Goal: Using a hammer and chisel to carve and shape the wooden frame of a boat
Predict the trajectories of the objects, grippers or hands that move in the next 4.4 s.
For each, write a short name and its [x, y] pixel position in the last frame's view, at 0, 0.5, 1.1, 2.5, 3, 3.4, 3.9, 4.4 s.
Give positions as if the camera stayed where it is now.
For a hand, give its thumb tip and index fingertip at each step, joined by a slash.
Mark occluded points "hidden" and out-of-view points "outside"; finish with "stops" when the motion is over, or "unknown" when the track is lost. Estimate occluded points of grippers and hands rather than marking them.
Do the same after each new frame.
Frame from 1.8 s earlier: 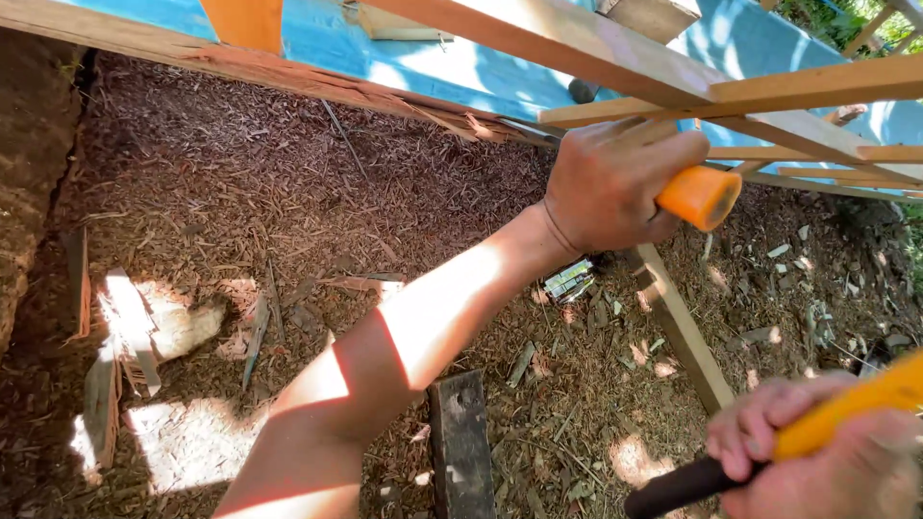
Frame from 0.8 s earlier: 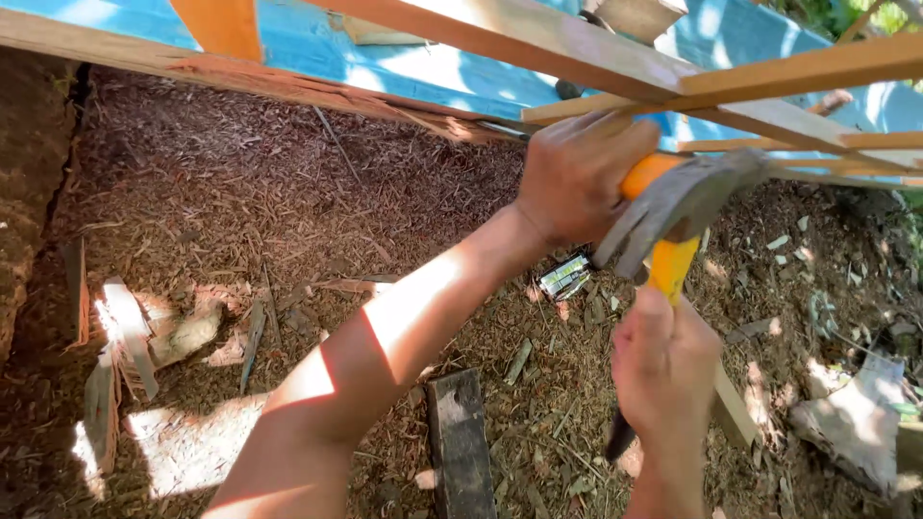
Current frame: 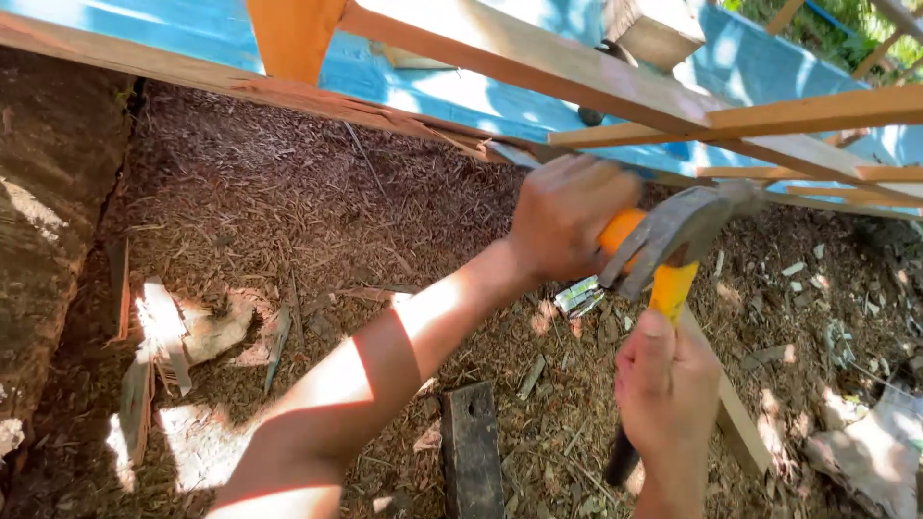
chisel with orange handle: [574, 202] [581, 178] [561, 206] [569, 283] [556, 282] [522, 272] [491, 259] [495, 258]
claw hammer with yellow and black handle: [669, 296] [803, 439] [739, 401] [529, 413] [516, 411] [516, 412] [549, 454] [485, 395]
left hand: [651, 232]/[616, 226] [632, 189]/[623, 182] [625, 220]/[605, 215] [598, 297]/[584, 284] [611, 300]/[567, 304] [582, 326]/[547, 318] [530, 316]/[506, 306] [530, 295]/[508, 294]
right hand: [650, 320]/[626, 366] [835, 441]/[744, 434] [731, 396]/[677, 422] [530, 411]/[508, 446] [517, 412]/[491, 448] [519, 412]/[491, 449] [540, 456]/[505, 469] [480, 424]/[479, 410]

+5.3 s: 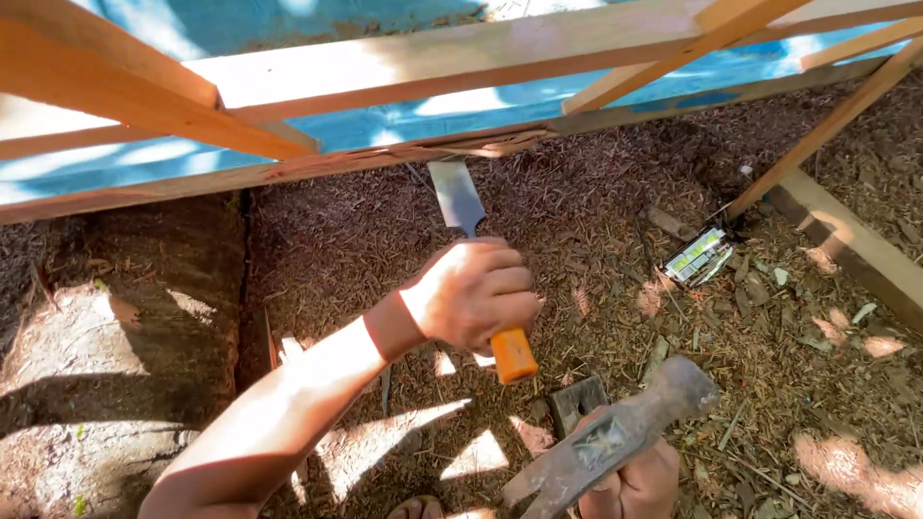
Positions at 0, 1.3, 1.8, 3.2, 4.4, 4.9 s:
chisel with orange handle: [483, 271] [476, 256] [478, 260] [479, 264] [483, 258] [522, 275]
claw hammer with yellow and black handle: [606, 454] [535, 382] [544, 441] [576, 426] [561, 377] [704, 446]
left hand: [540, 319]/[520, 313] [518, 314]/[499, 305] [523, 310]/[495, 304] [531, 299]/[523, 296] [542, 317]/[523, 302] [572, 285]/[585, 280]
right hand: [595, 455]/[578, 442] [522, 401]/[558, 390] [539, 407]/[553, 403] [576, 371]/[587, 386] [549, 393]/[574, 365] [687, 456]/[662, 427]

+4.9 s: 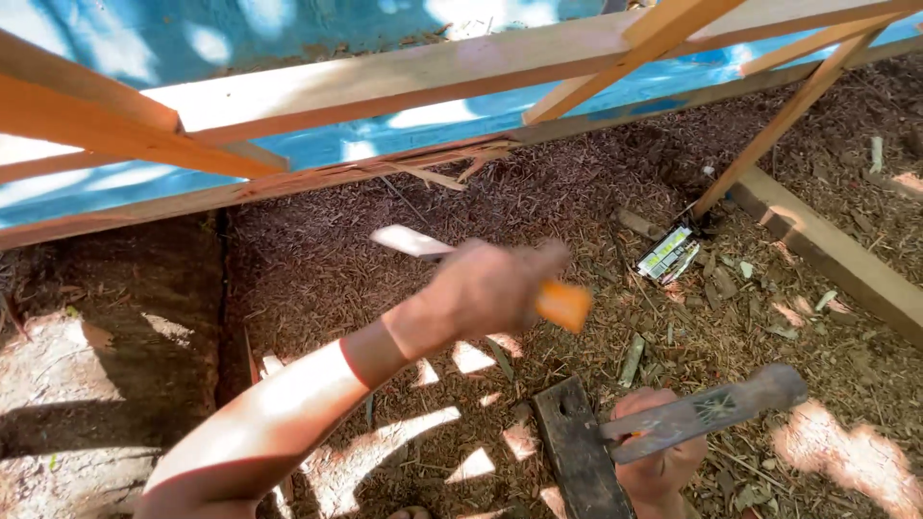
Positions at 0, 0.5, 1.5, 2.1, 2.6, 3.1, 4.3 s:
chisel with orange handle: [487, 277] [440, 202] [548, 252] [537, 246] [531, 250] [538, 242] [550, 253]
claw hammer with yellow and black handle: [666, 430] [656, 421] [723, 448] [694, 440] [589, 397] [642, 375] [615, 392]
left hand: [535, 284]/[546, 278] [465, 179]/[466, 164] [628, 309]/[587, 291] [611, 304]/[567, 280] [604, 298]/[555, 278] [597, 287]/[582, 283] [602, 297]/[585, 292]
right hand: [649, 440]/[629, 415] [648, 425]/[613, 430] [731, 465]/[658, 446] [682, 450]/[633, 440] [586, 406]/[591, 392] [633, 395]/[620, 412] [603, 408]/[596, 428]

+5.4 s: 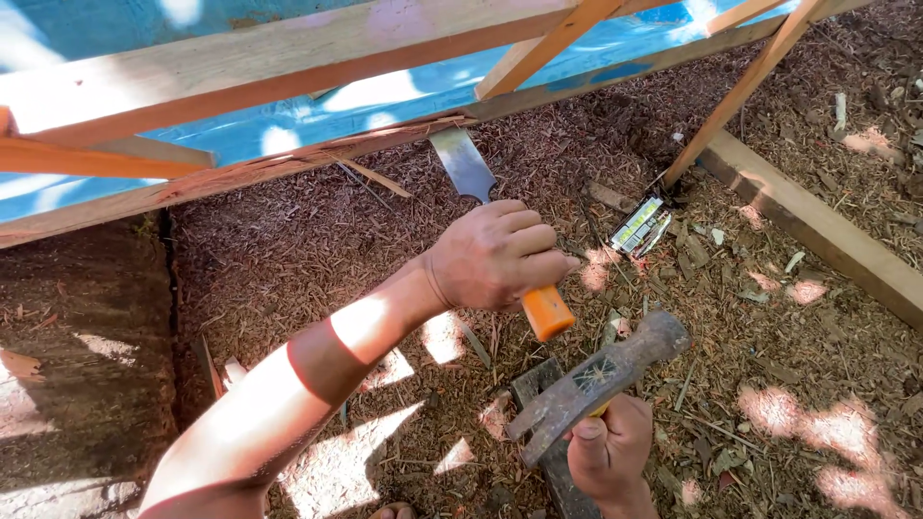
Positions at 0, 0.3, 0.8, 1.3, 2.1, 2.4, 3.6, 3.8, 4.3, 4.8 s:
chisel with orange handle: [503, 235] [515, 227] [492, 240] [499, 237] [488, 231] [484, 233] [478, 234] [486, 238] [482, 236] [476, 242]
claw hammer with yellow and black handle: [598, 401] [617, 401] [615, 401] [620, 439] [545, 358] [532, 363] [560, 352] [599, 412] [571, 381] [561, 385]
left hand: [568, 277]/[561, 266] [579, 261]/[569, 257] [548, 273]/[538, 276] [563, 275]/[541, 273] [543, 271]/[534, 273] [533, 277]/[526, 274] [548, 260]/[513, 264] [548, 272]/[534, 267] [546, 268]/[524, 265] [532, 264]/[511, 271]
right hand: [584, 425]/[580, 437] [601, 425]/[569, 430] [600, 424]/[568, 432] [580, 413]/[576, 408] [539, 390]/[553, 376] [527, 387]/[545, 374] [554, 385]/[564, 392] [555, 402]/[555, 406] [554, 387]/[549, 389] [546, 401]/[544, 382]

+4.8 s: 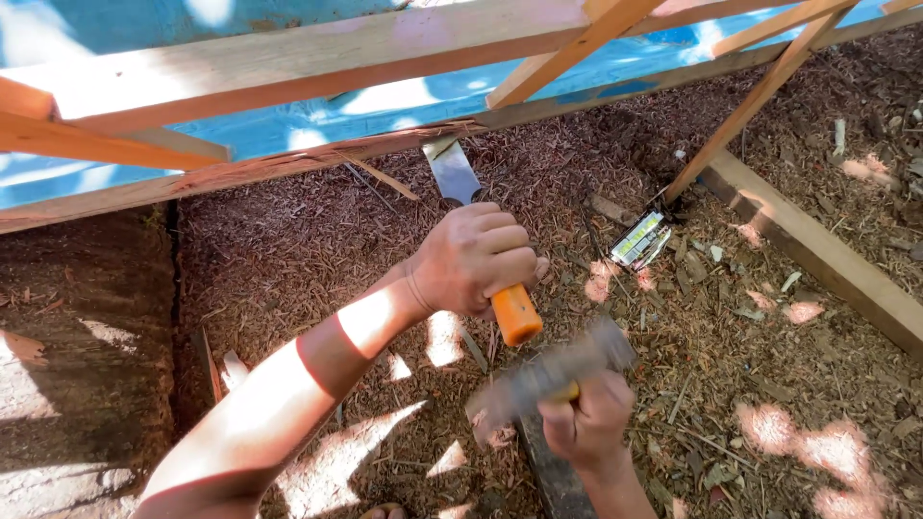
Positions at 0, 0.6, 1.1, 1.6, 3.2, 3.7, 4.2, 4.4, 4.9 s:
chisel with orange handle: [483, 242] [493, 233] [473, 236] [475, 226] [550, 214] [556, 149] [508, 146] [518, 142] [484, 156]
claw hammer with yellow and black handle: [560, 386] [545, 361] [535, 359] [633, 382] [686, 401] [673, 324] [655, 219] [745, 376] [556, 244]
left hand: [537, 265]/[516, 272] [532, 282]/[527, 280] [522, 283]/[515, 280] [523, 220]/[530, 173] [606, 191]/[627, 177] [612, 173]/[604, 139] [569, 177]/[570, 117] [580, 162]/[570, 106] [553, 174]/[541, 138]
right hand: [545, 401]/[543, 383] [539, 392]/[539, 382] [532, 391]/[533, 382] [629, 392]/[596, 426] [704, 399]/[641, 420] unknown

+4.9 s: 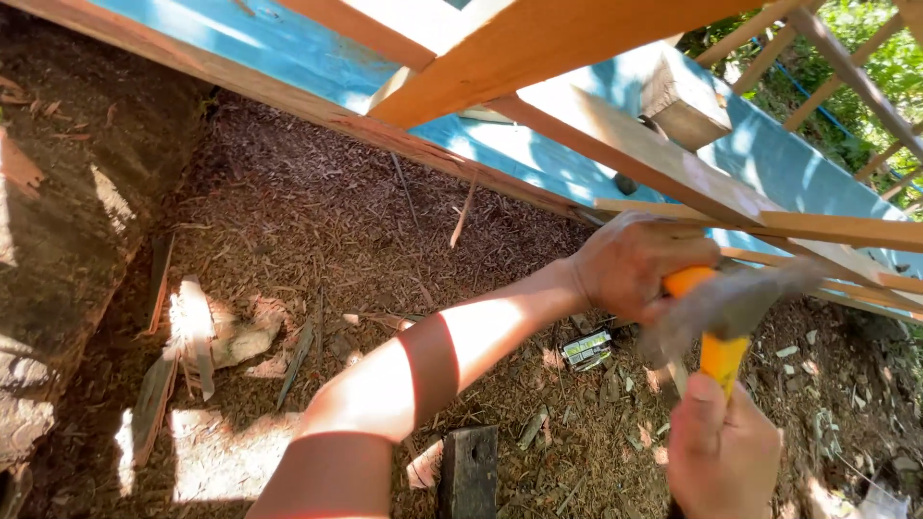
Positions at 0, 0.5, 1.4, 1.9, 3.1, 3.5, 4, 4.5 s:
chisel with orange handle: [649, 259] [676, 281] [674, 283] [678, 274] [657, 280] [662, 267] [648, 277] [653, 261]
claw hammer with yellow and black handle: [724, 358] [812, 494] [772, 497] [718, 437] [759, 478] [722, 429] [763, 484] [708, 373]
left hand: [706, 302]/[708, 274] [712, 320]/[726, 298] [728, 316]/[730, 289] [716, 301]/[736, 271] [706, 301]/[712, 284] [704, 295]/[710, 275] [696, 300]/[690, 288] [702, 284]/[696, 270]
right hand: [642, 333]/[624, 352] [809, 505]/[749, 511] [827, 518]/[750, 477] [757, 459]/[700, 439] [746, 464]/[700, 453] [755, 451]/[697, 435] [774, 482]/[713, 455] [700, 396]/[648, 417]

